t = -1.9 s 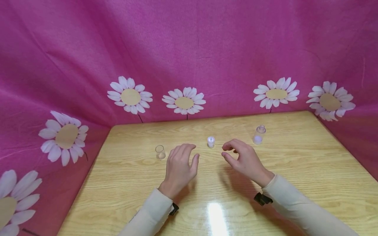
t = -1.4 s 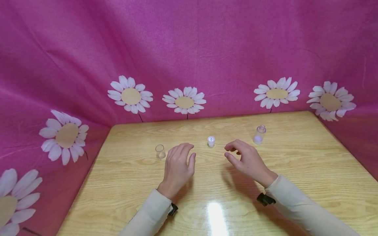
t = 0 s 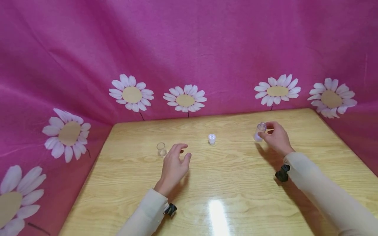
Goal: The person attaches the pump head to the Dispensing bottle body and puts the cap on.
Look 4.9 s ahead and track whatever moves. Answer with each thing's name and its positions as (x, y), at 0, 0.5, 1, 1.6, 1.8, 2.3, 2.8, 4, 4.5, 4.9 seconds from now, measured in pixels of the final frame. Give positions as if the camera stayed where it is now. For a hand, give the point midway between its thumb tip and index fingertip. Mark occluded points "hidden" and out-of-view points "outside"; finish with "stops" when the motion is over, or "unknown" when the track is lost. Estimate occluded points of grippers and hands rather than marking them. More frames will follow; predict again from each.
clear dispensing bottle body: (260, 132) (260, 131) (260, 131) (250, 133) (244, 137) (228, 148) stops
left hand: (192, 148) (192, 150) (192, 150) (191, 151) (191, 151) (192, 152) (195, 146) (210, 135) (215, 136) (215, 136)
right hand: (261, 128) (259, 128) (259, 128) (248, 131) (241, 134) (225, 146) (223, 147) (226, 147) stops

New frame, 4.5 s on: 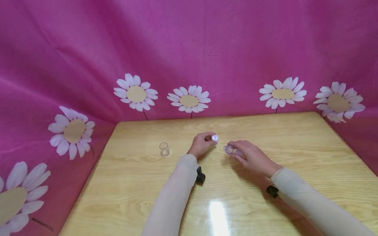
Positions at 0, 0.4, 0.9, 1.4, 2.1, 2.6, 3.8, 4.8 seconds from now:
clear dispensing bottle body: (233, 151) (233, 150) (232, 150) (225, 147) (217, 144) (218, 145) (214, 145) (211, 146)
white pump head: (215, 139) (215, 139) (206, 139) (193, 143) (190, 147) (190, 148) (187, 146) (191, 146)
left hand: (218, 137) (218, 138) (209, 138) (197, 141) (195, 144) (194, 145) (191, 143) (197, 145)
right hand: (231, 148) (231, 148) (230, 147) (222, 145) (215, 143) (215, 143) (211, 144) (208, 145)

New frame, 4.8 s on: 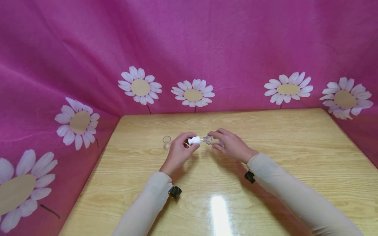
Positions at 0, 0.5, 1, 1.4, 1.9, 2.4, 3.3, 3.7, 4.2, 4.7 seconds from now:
white pump head: (195, 140) (199, 140) (202, 140) (205, 140) stops
left hand: (200, 139) (204, 138) (207, 138) (208, 137) (207, 139) (204, 132) (207, 137) stops

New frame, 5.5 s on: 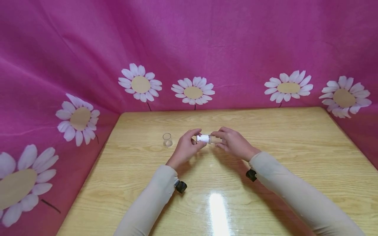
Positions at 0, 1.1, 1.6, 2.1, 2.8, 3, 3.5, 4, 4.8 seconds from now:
left hand: (206, 135) (205, 139) (205, 139) (202, 134) (203, 139) (204, 139) (205, 138) (204, 142) (205, 141)

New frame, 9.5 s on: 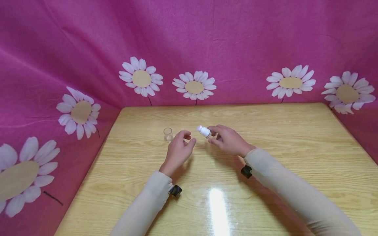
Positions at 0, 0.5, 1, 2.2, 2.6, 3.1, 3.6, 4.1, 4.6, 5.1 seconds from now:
clear dispensing bottle body: (214, 137) (217, 122) (212, 120) stops
white pump head: (204, 131) (208, 115) (211, 108) stops
left hand: (196, 135) (196, 137) (199, 138) (194, 136) (185, 125) (173, 125) (174, 132) (175, 132) (174, 130) (176, 127)
right hand: (209, 135) (211, 120) (211, 114) (210, 113) (211, 114) (210, 114) stops

